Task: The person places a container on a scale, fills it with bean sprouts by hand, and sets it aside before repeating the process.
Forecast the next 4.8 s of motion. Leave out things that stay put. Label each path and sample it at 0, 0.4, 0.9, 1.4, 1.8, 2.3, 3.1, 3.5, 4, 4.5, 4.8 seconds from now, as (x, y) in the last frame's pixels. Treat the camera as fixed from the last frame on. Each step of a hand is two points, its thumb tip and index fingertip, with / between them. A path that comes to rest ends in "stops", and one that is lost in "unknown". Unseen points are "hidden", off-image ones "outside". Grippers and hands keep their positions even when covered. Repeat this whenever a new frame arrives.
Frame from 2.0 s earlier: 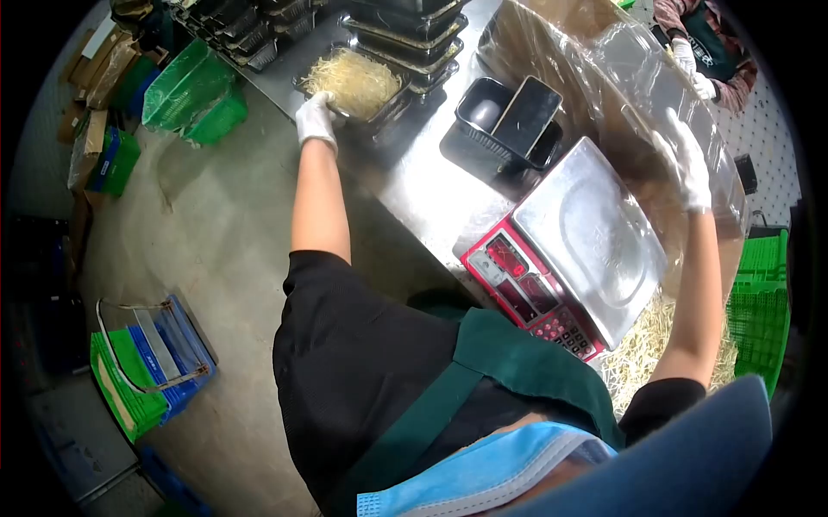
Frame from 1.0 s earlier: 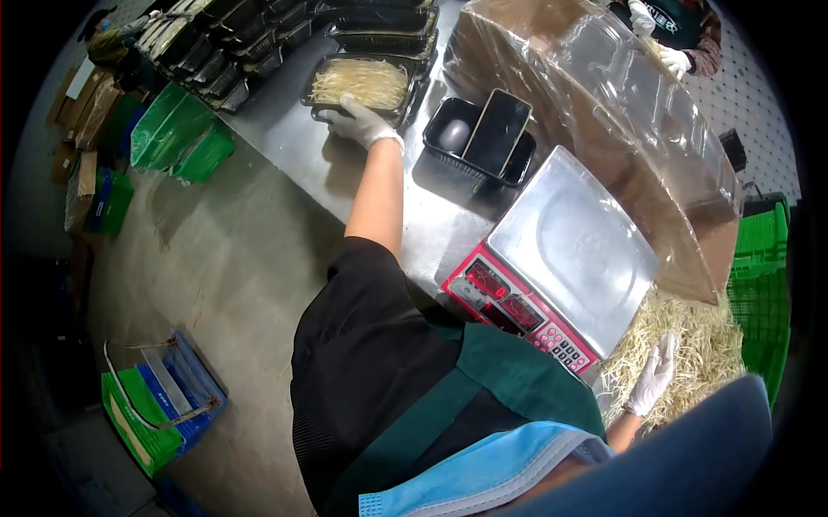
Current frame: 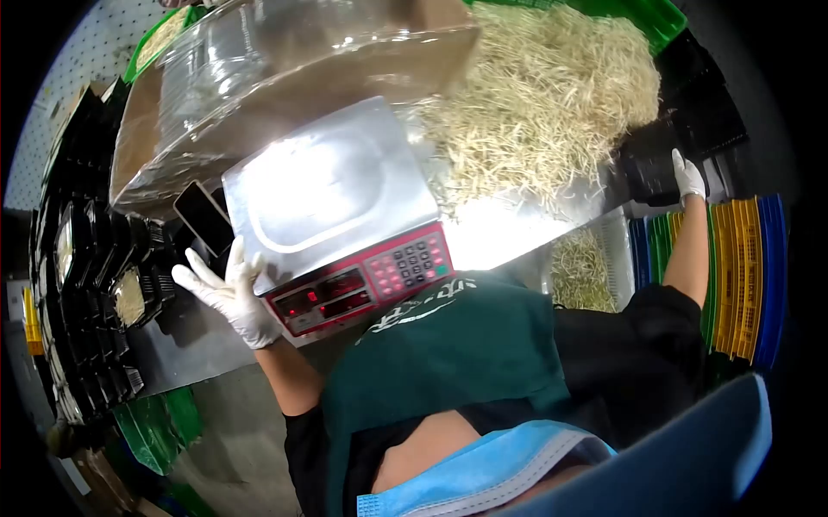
black plastic tray: (653, 162) (679, 92) (314, 208) (310, 208) (326, 185) (344, 163) stops
left hand: (238, 261)/(178, 270) (488, 172)/(440, 130) (290, 267)/(281, 243) (277, 277)/(271, 251) (284, 237)/(278, 218) (514, 128)/(491, 96) (513, 116)/(492, 87) (516, 182)/(507, 142) (487, 173)/(450, 141) (500, 179)/(449, 132) (492, 173)/(430, 139)
right hand: (671, 149)/(682, 159) (674, 144)/(673, 132) (497, 189)/(483, 156) (431, 204)/(425, 187) (416, 129)/(411, 114) (463, 81)/(472, 65) (542, 109)/(546, 83) (533, 181)/(532, 144) (564, 164)/(587, 128) (575, 120)/(548, 83) (548, 100)/(543, 90)

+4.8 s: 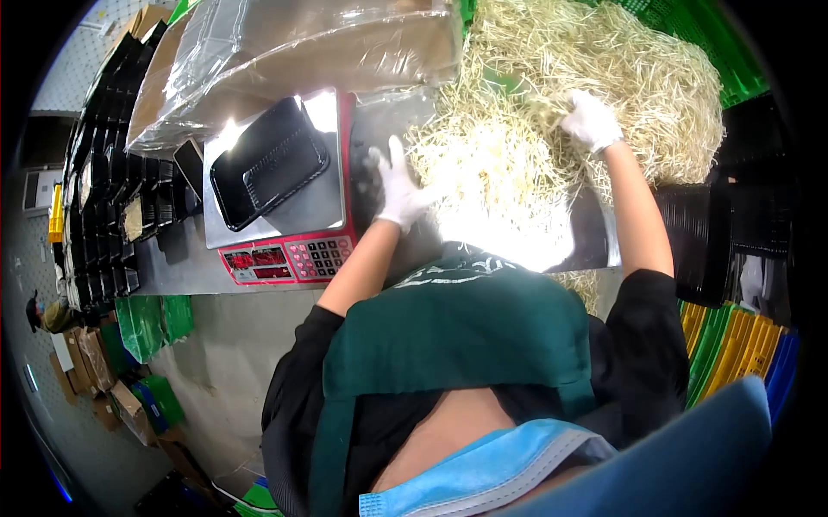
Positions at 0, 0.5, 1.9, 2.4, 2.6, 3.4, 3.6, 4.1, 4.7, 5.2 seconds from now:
black plastic tray: (269, 163) (269, 163) (269, 163) (269, 163) (269, 163) (269, 163) (274, 157) (293, 148) (320, 136) (298, 147)
handful of bean sprouts: hidden (454, 188) (506, 168) (504, 172) (526, 162) (468, 167) (471, 175) (467, 142) (363, 146) (295, 157)
left hand: (449, 189)/(391, 139) (442, 156)/(404, 122) (479, 177)/(488, 149) (469, 187)/(461, 137) (469, 215)/(479, 162) (344, 214)/(360, 192) (222, 194)/(188, 178) (400, 169)/(408, 93) (305, 176)/(284, 134) (294, 142)/(262, 111)
right hand: (558, 119)/(557, 106) (482, 241)/(464, 187) (507, 194)/(513, 130) (521, 199)/(552, 140) (541, 180)/(542, 132) (452, 179)/(467, 138) (463, 173)/(480, 141) (493, 124)/(444, 62) (289, 204)/(284, 166) (624, 170)/(648, 105)

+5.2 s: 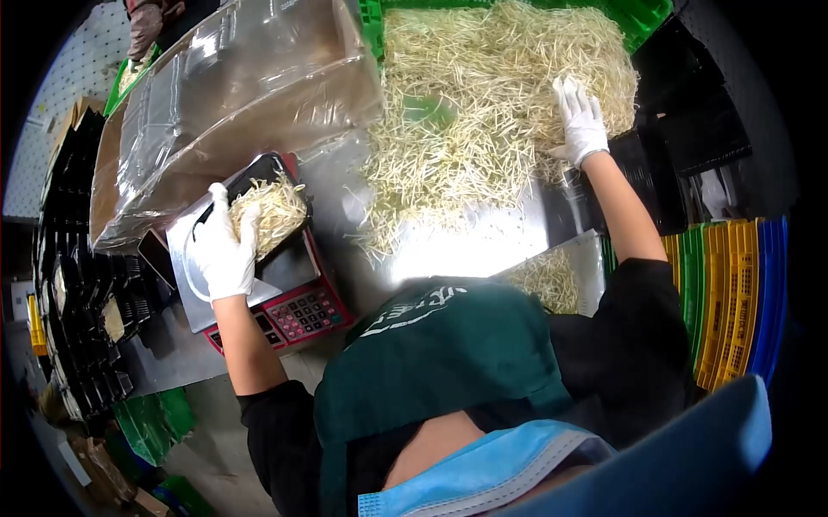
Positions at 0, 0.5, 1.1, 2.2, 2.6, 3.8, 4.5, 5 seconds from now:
handful of bean sprouts: hidden hidden (548, 110) (406, 181) (451, 164) (418, 140) (413, 202) (433, 165)
left hand: (253, 210)/(216, 187) (397, 260)/(351, 211) (382, 256)/(365, 228) (403, 205)/(376, 145) (382, 233)/(360, 179) (420, 166)/(406, 134) (398, 254)/(381, 207) (391, 190)/(388, 151)
right hand: (555, 147)/(558, 80) (551, 137)/(534, 85) (560, 118)/(548, 83) (413, 213)/(401, 140) (460, 148)/(452, 137) (434, 140)/(418, 98) (425, 153)/(439, 136) (476, 170)/(457, 148)

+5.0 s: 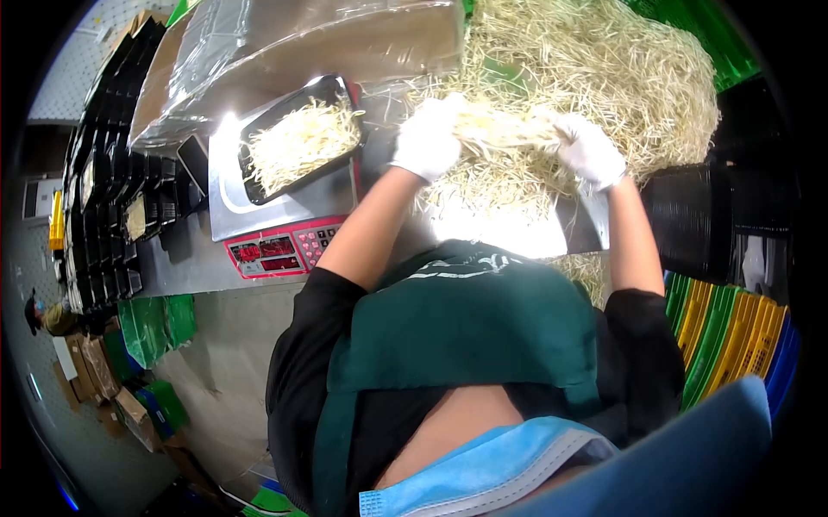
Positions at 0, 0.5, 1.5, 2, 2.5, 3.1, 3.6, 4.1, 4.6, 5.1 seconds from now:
black plastic tray: (300, 141) (300, 141) (300, 141) (300, 141) (300, 141) (299, 152) (271, 169) (289, 161) (274, 177) (284, 164)
handful of bean sprouts: (301, 143) (301, 143) (301, 143) (301, 143) (301, 143) (316, 153) hidden hidden hidden hidden
handful of bean sprouts: (502, 129) (491, 164) (465, 183) (498, 149) (474, 158) (462, 131) (278, 164) (313, 153) (273, 183) (304, 162)
left hand: (453, 143)/(459, 104) (468, 192)/(452, 124) (459, 189)/(470, 136) (426, 163)/(431, 131) (433, 236)/(434, 208) (301, 165)/(302, 127) (236, 127)/(244, 100) (301, 175)/(295, 118) (247, 142)/(258, 110) (277, 171)/(292, 132)
right hand: (544, 147)/(530, 120) (502, 209)/(517, 141) (454, 208)/(462, 141) (546, 155)/(523, 124) (498, 157)/(515, 97) (471, 161)/(457, 118) (276, 180)/(265, 136) (315, 183)/(286, 122) (268, 185)/(248, 147) (323, 168)/(319, 122)

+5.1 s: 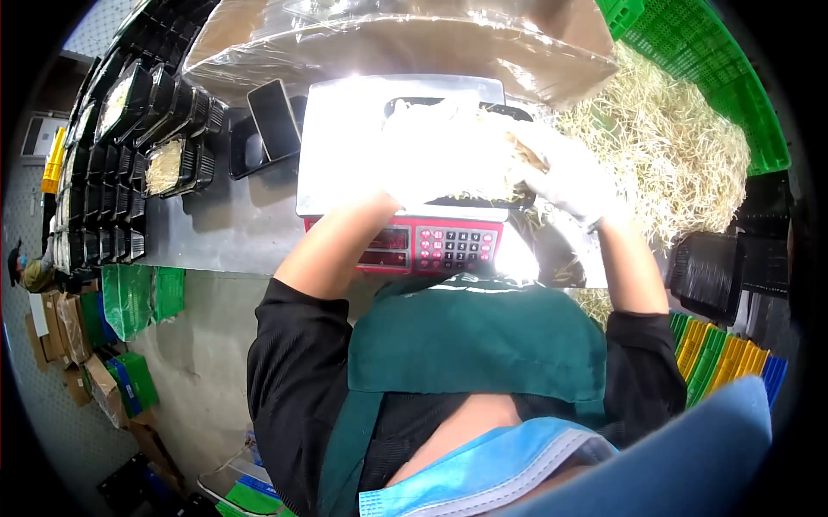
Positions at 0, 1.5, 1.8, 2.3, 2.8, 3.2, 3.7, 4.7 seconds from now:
clear plastic lid: hidden hidden hidden hidden (343, 1) (442, 157) (434, 186) (457, 156)
handful of bean sprouts: (479, 158) (476, 159) (490, 155) (459, 161) stops
left hand: (481, 161)/(490, 125) (487, 172)/(491, 130) (477, 174)/(474, 118) (471, 194)/(456, 114) (330, 27)/(349, 9) (391, 154)/(411, 146) (366, 206)/(392, 137) (402, 115)/(384, 95)
right hand: (515, 174)/(512, 126) (525, 141)/(513, 126) (578, 174)/(570, 162) (448, 162)/(454, 102) (581, 124)/(598, 74) (525, 146)/(504, 113) (543, 179)/(557, 110) (507, 105)/(502, 117)

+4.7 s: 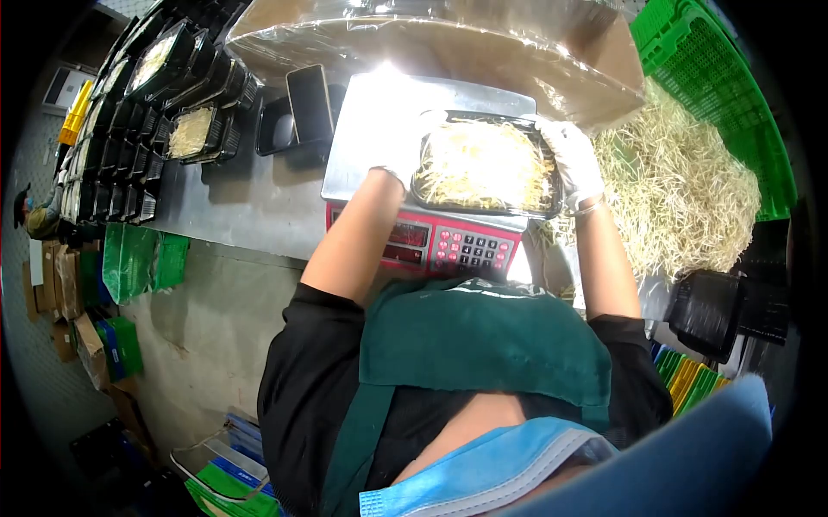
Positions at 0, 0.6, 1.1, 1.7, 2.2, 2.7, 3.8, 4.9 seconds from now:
black plastic tray: (486, 165) (476, 164) (450, 165) (193, 132) (173, 123) stops
black plastic tray: (705, 313) (705, 313) (705, 313) hidden hidden (708, 307) (462, 129) (462, 129)
clear plastic lid: (486, 164) (476, 163) (452, 163) (192, 131) (172, 122) stops
handful of bean sprouts: (484, 165) (475, 163) (446, 163) (193, 132) (173, 123) stops
left hand: (441, 117)/(426, 95) (413, 189)/(441, 207) (453, 184)/(465, 194) (192, 145)/(199, 138) (212, 128)/(214, 132) (587, 209)/(580, 149) (563, 256)/(569, 230) (633, 219)/(634, 205)
right hand: (540, 123)/(534, 134) (565, 163)/(573, 159) (429, 84)/(439, 68) (581, 215)/(574, 195) (672, 255)/(691, 243) (726, 318)/(729, 323) (536, 150)/(537, 127) (640, 217)/(638, 195)

